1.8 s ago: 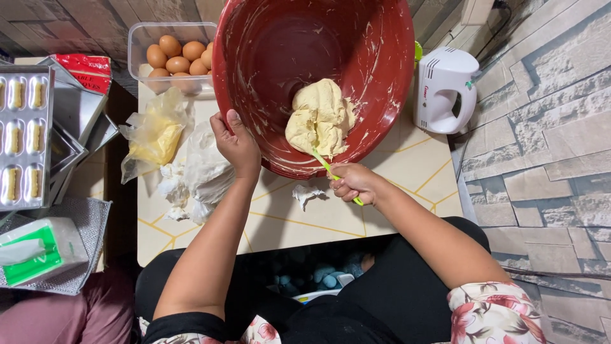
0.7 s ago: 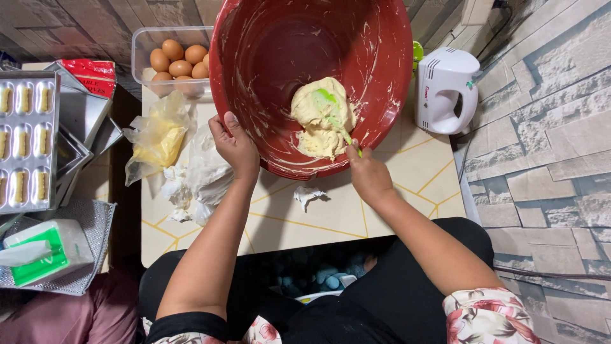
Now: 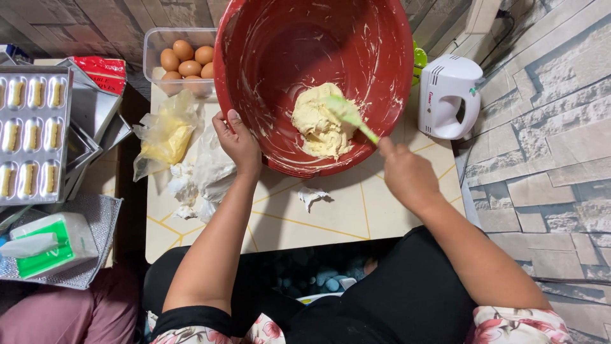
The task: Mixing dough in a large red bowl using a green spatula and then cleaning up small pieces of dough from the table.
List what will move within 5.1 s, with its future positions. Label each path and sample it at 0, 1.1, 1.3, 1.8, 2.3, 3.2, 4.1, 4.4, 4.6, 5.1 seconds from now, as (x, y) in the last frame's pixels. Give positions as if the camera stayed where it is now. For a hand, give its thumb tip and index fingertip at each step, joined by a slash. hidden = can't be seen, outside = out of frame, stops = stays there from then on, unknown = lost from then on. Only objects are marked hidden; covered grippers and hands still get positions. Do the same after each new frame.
large red mixing bowl: (313, 75) (318, 77) (318, 77) (321, 77) (319, 79) (320, 78) (325, 78) (321, 78) (322, 79) (312, 78)
green spatula: (365, 130) (342, 157) (340, 161) (340, 129) (346, 151) (345, 157) (348, 133) (371, 137) (365, 156) (361, 115)
left hand: (228, 113)/(233, 115) (234, 117)/(234, 112) (230, 116)/(232, 112) (231, 116)/(233, 110) (230, 115)/(231, 109) (230, 114)/(231, 109) (232, 113)/(233, 107) (229, 112)/(231, 106) (229, 110)/(232, 102) (224, 111)/(222, 101)
right hand: (387, 159)/(382, 150) (345, 186)/(347, 173) (356, 194)/(353, 181) (348, 158)/(349, 148) (365, 178)/(360, 168) (369, 170)/(362, 164) (369, 143)/(364, 140) (414, 147)/(402, 146) (407, 157)/(392, 153) (401, 117)/(395, 117)

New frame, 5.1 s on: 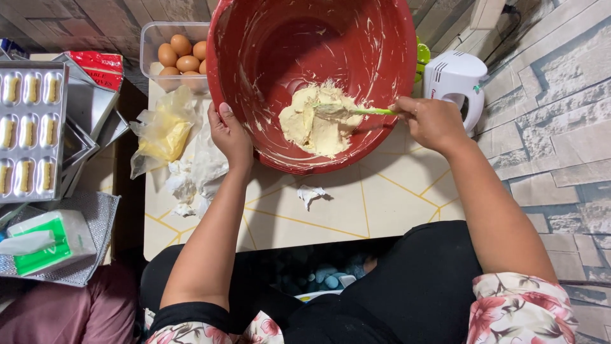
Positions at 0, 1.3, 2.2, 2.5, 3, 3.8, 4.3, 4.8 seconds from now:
large red mixing bowl: (312, 74) (318, 73) (320, 72) (319, 70) (322, 65) (324, 61) (333, 70) (333, 70)
green spatula: (362, 112) (368, 127) (383, 116) (367, 106) (351, 96) (370, 78) stops
crumpled white tissue: (311, 195) (311, 195) (311, 195) (311, 195) (311, 195) (314, 193) (314, 187) (323, 186)
left hand: (221, 107)/(220, 96) (226, 106)/(223, 94) (225, 105)/(223, 94) (224, 100)/(222, 89) (224, 88)/(225, 78) (221, 95)/(204, 81) (272, 166)/(280, 160) (316, 183)/(319, 175)
right hand: (402, 115)/(396, 114) (399, 137)/(395, 135) (415, 117)/(413, 119) (390, 102)/(391, 105) (353, 80)/(351, 83) (320, 206)/(310, 191) (317, 191)/(322, 192) (323, 186)/(321, 183)

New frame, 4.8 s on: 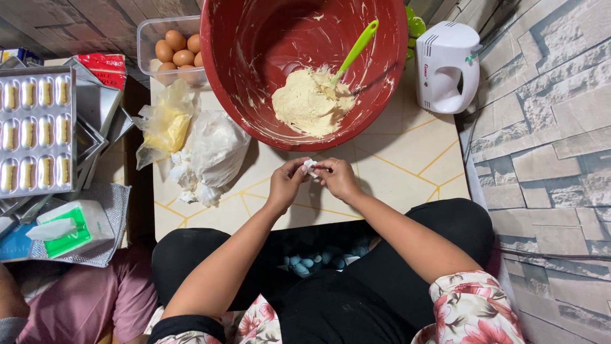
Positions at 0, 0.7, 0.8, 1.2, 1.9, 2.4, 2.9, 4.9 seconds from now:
crumpled white tissue: (310, 169) (310, 182) (307, 178) (296, 193) stops
crumpled white tissue: (182, 172) (182, 172) (182, 172) (182, 172) (179, 172) (296, 187) (317, 190) (276, 181)
left hand: (305, 167)/(308, 158) (306, 177)/(305, 175) (301, 177)/(299, 167) (211, 175)/(209, 168) (191, 177)/(181, 178) (297, 169)/(310, 163) (316, 190)/(327, 183) (274, 166)/(272, 158)
right hand: (315, 170)/(313, 167) (317, 176)/(313, 172) (322, 175)/(317, 167) (327, 179)/(322, 179) (321, 190)/(305, 183) (296, 215)/(293, 173) (312, 227)/(316, 222) (602, 232)/(580, 236)

